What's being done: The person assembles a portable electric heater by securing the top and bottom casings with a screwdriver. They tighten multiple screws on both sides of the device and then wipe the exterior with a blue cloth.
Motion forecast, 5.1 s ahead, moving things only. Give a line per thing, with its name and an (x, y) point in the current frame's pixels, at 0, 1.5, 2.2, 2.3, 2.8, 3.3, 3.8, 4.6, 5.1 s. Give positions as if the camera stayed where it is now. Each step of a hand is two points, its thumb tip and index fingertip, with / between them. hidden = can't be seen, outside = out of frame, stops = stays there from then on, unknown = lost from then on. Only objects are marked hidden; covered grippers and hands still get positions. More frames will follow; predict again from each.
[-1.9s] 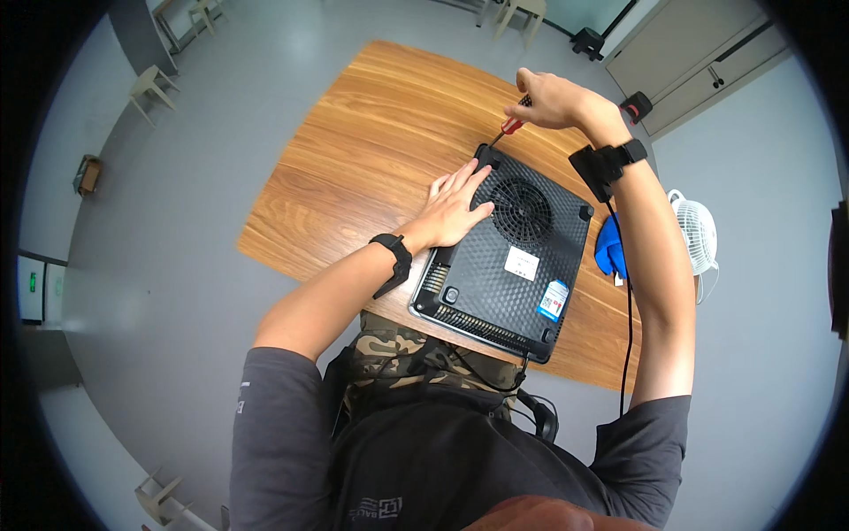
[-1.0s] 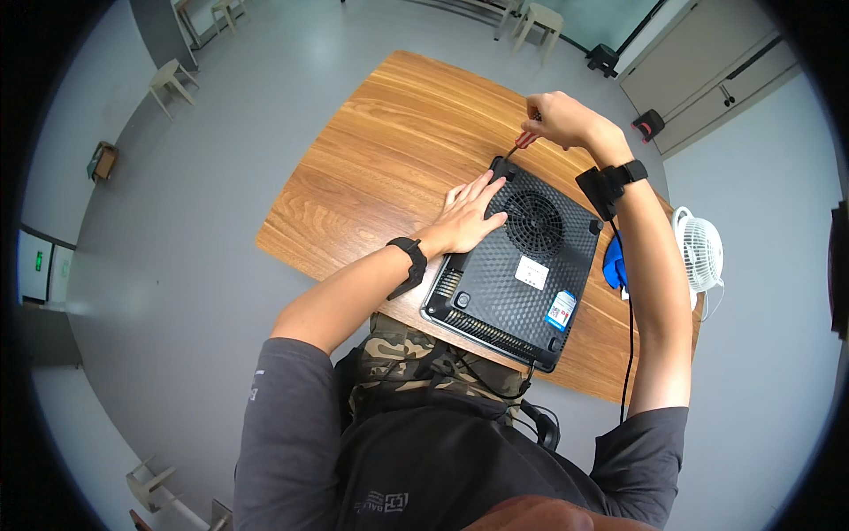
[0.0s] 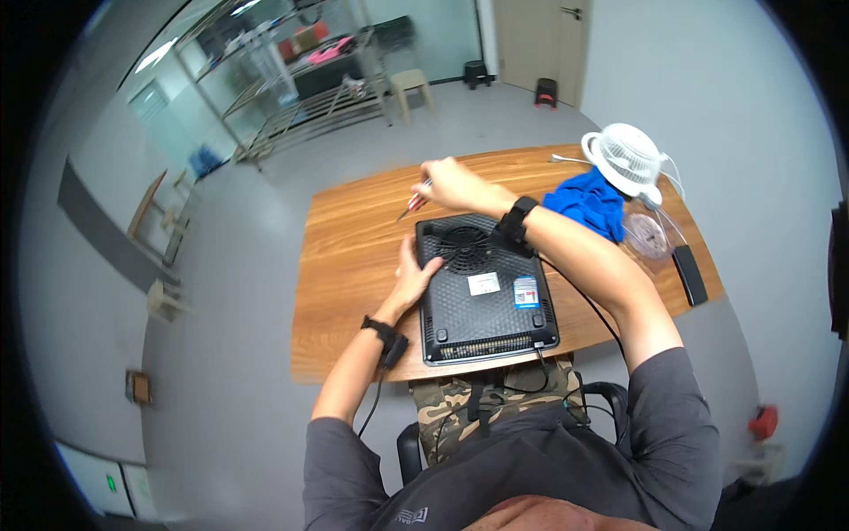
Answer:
screwdriver with stars-and-stripes handle: (417, 200) (363, 246) stops
blue cloth: (588, 203) (589, 204) (588, 205) (585, 209) (520, 260) (495, 235) (498, 235) (524, 236) (544, 272)
left hand: (436, 257)/(404, 234) (358, 258)/(350, 253) (421, 263)/(412, 231) (445, 277)/(439, 240) (458, 294)/(445, 259) (461, 298)/(447, 260) (457, 291)/(443, 257) stops
right hand: (411, 190)/(426, 185) (543, 228)/(553, 201) (551, 227)/(552, 203) (552, 227)/(552, 204) (500, 318)/(482, 284) (475, 270)/(463, 237) (481, 271)/(466, 243) (497, 262)/(499, 230) (519, 299)/(521, 263)

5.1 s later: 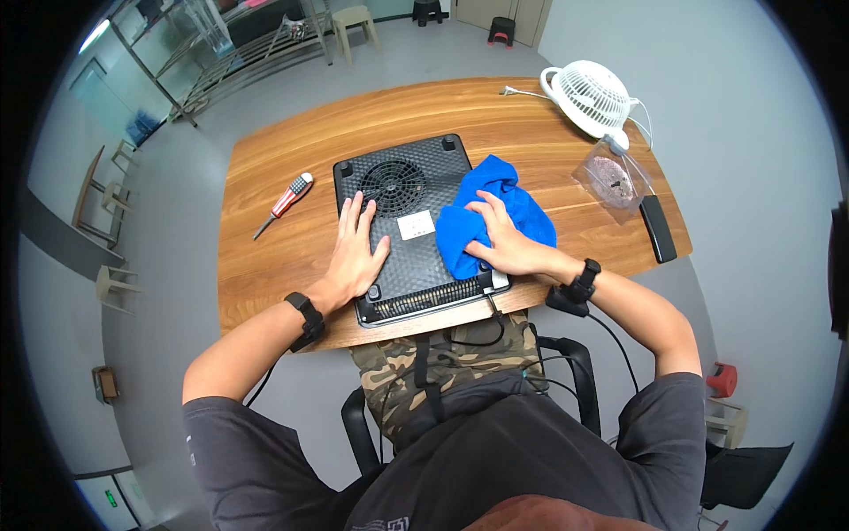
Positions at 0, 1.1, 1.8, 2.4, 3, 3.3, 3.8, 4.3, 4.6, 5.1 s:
blue cloth: (492, 219) (458, 130) (455, 144) (434, 141) (402, 139) (378, 143) (347, 169) (353, 161) (357, 161) (352, 193)
right hand: (463, 250)/(466, 207) (446, 135)/(457, 107) (439, 148)/(433, 123) (411, 151)/(413, 136) (373, 137)/(380, 139) (347, 140)/(355, 140) (345, 193)/(330, 175) (355, 183)/(340, 162) (355, 178)/(341, 158) (364, 238)/(345, 219)

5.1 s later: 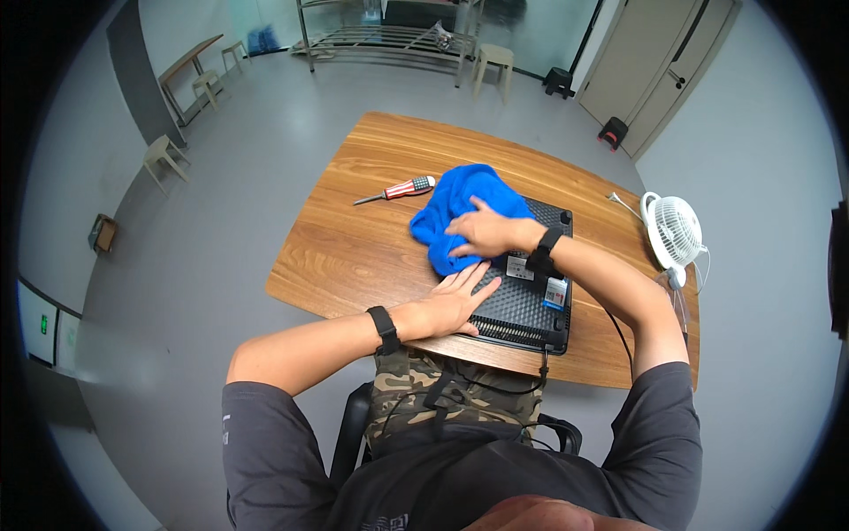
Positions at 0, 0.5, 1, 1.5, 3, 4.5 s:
blue cloth: (464, 215) (473, 203) (470, 222) (542, 252) (544, 301) (566, 308)
left hand: (476, 336)/(499, 280) (475, 329)/(502, 278) (476, 325)/(503, 277) (475, 324)/(505, 275) (520, 246)/(517, 221) (512, 267)/(513, 228)
right hand: (456, 258)/(445, 233) (463, 223)/(463, 200) (457, 259)/(450, 236) (541, 277)/(540, 250) (539, 356)/(524, 341) (562, 342)/(549, 323)

